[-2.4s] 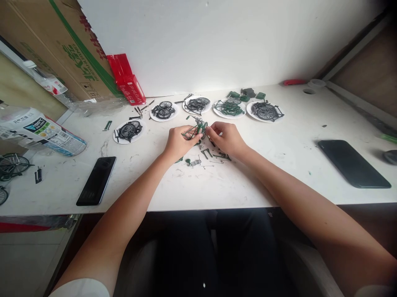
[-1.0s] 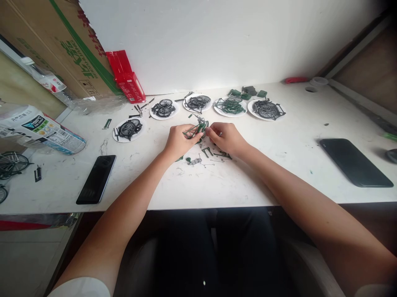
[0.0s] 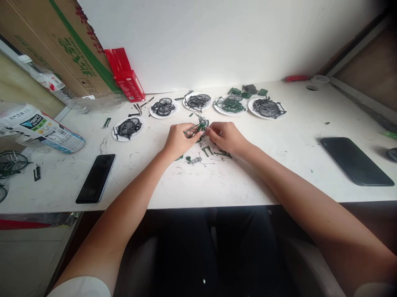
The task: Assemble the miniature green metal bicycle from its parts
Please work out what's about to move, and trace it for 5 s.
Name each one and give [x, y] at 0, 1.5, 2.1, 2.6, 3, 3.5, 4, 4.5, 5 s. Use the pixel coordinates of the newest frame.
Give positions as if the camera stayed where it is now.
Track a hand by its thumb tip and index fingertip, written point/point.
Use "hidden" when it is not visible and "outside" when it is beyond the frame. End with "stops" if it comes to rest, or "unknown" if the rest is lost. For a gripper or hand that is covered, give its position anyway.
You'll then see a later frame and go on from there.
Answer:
left hand: [205, 133]/[199, 135] [203, 134]/[198, 137] [202, 135]/[198, 138] [202, 135]/[198, 139] [203, 135]/[198, 139] [202, 137]/[195, 142] stops

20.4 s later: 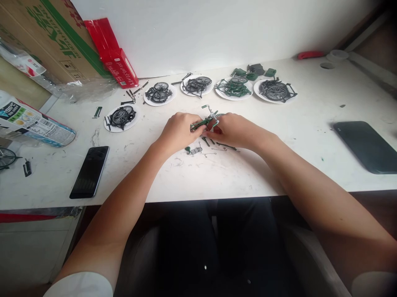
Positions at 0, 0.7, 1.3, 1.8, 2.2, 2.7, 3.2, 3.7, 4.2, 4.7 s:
miniature green metal bicycle: [205, 121] [205, 121] [203, 118] [198, 112] [194, 108] [192, 107] [193, 108] [194, 108] [195, 110] [197, 111]
left hand: [205, 128]/[199, 133] [205, 128]/[199, 134] [204, 124]/[202, 128] [204, 118]/[200, 111] [208, 112]/[201, 111] [207, 111]/[201, 113] [207, 111]/[201, 114] [206, 110]/[200, 115] [208, 113]/[200, 112] [207, 119]/[203, 111]
right hand: [203, 134]/[211, 135] [204, 135]/[210, 135] [206, 129]/[211, 133] [205, 120]/[209, 126] [204, 112]/[211, 123] [202, 111]/[207, 125] [203, 112]/[210, 123] [204, 112]/[210, 119] [204, 109]/[211, 119] [209, 102]/[213, 121]

